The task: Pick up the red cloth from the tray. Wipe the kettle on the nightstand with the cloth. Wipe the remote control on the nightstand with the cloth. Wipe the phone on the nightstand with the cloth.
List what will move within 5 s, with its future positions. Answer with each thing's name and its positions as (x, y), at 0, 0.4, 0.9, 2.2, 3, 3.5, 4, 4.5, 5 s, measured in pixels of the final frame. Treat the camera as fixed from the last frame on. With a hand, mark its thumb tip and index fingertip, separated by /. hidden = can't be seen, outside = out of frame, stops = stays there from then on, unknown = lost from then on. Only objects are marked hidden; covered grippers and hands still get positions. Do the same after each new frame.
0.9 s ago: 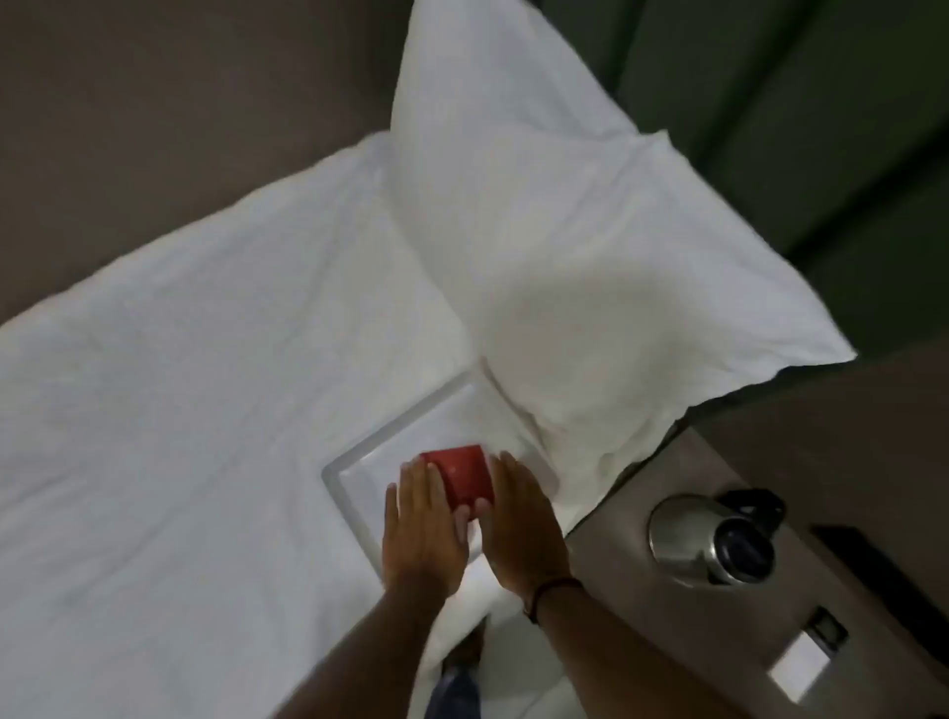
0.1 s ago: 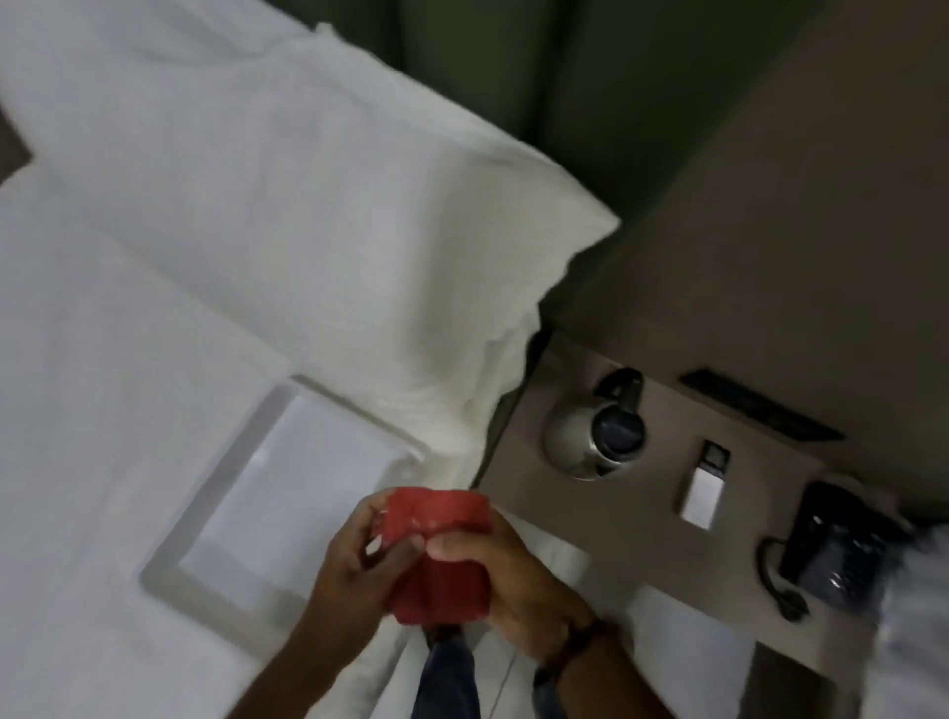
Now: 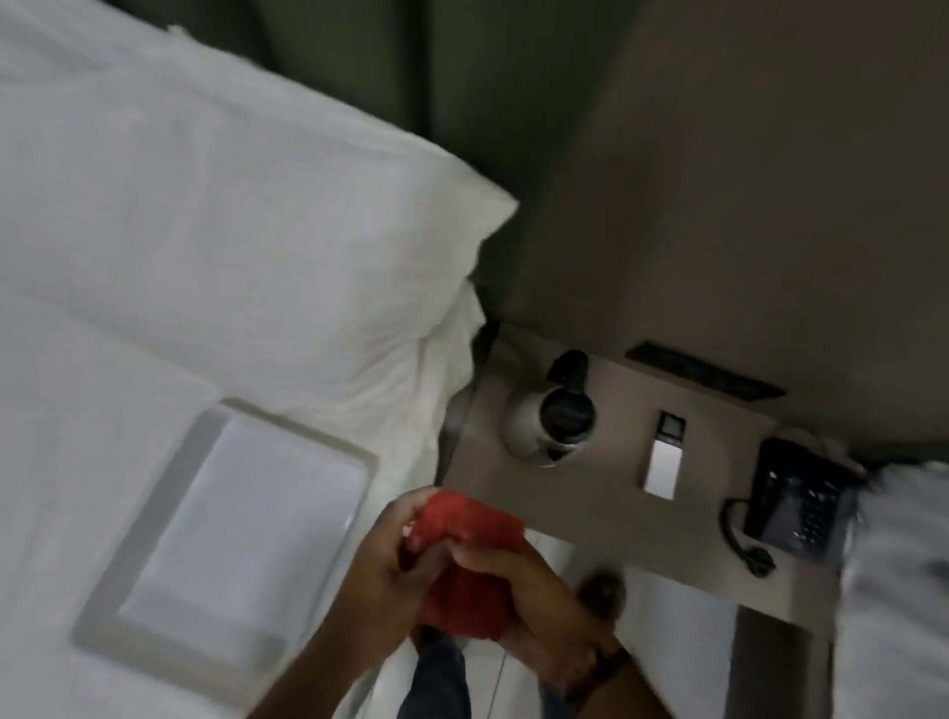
red cloth: (467, 563) (681, 493) (597, 418) (717, 492) (675, 452) (672, 445) (867, 517) (793, 499) (827, 591)
left hand: (454, 545)/(448, 502) (608, 457)/(587, 391) (574, 449)/(572, 391) (663, 492)/(643, 438) (668, 500)/(633, 456) (659, 508)/(638, 449) (776, 556)/(732, 480) (791, 541)/(758, 485) (795, 548)/(745, 480)
right hand: (440, 561)/(424, 535) (683, 482)/(686, 462) (602, 410)/(597, 389) (720, 478)/(718, 471) (673, 449)/(662, 436) (669, 460)/(667, 427) (859, 507)/(861, 483) (785, 517)/(790, 480) (820, 582)/(814, 562)

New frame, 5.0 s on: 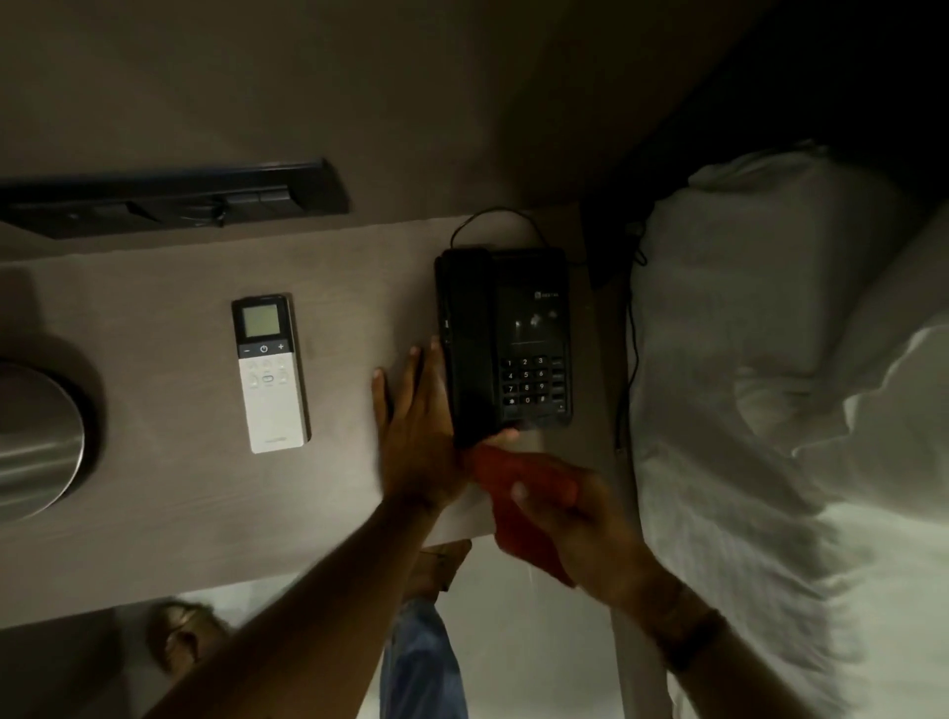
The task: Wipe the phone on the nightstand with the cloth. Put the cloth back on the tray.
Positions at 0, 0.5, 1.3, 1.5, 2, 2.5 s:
red cloth: (526, 504) (521, 308) (564, 465) (497, 622) hidden outside
left hand: (513, 424)/(429, 345) (511, 423)/(428, 349) (516, 443)/(432, 345) (404, 488)/(418, 449) unknown
right hand: (510, 495)/(498, 464) (496, 333)/(515, 274) (551, 446)/(542, 406) (491, 621)/(509, 526) unknown

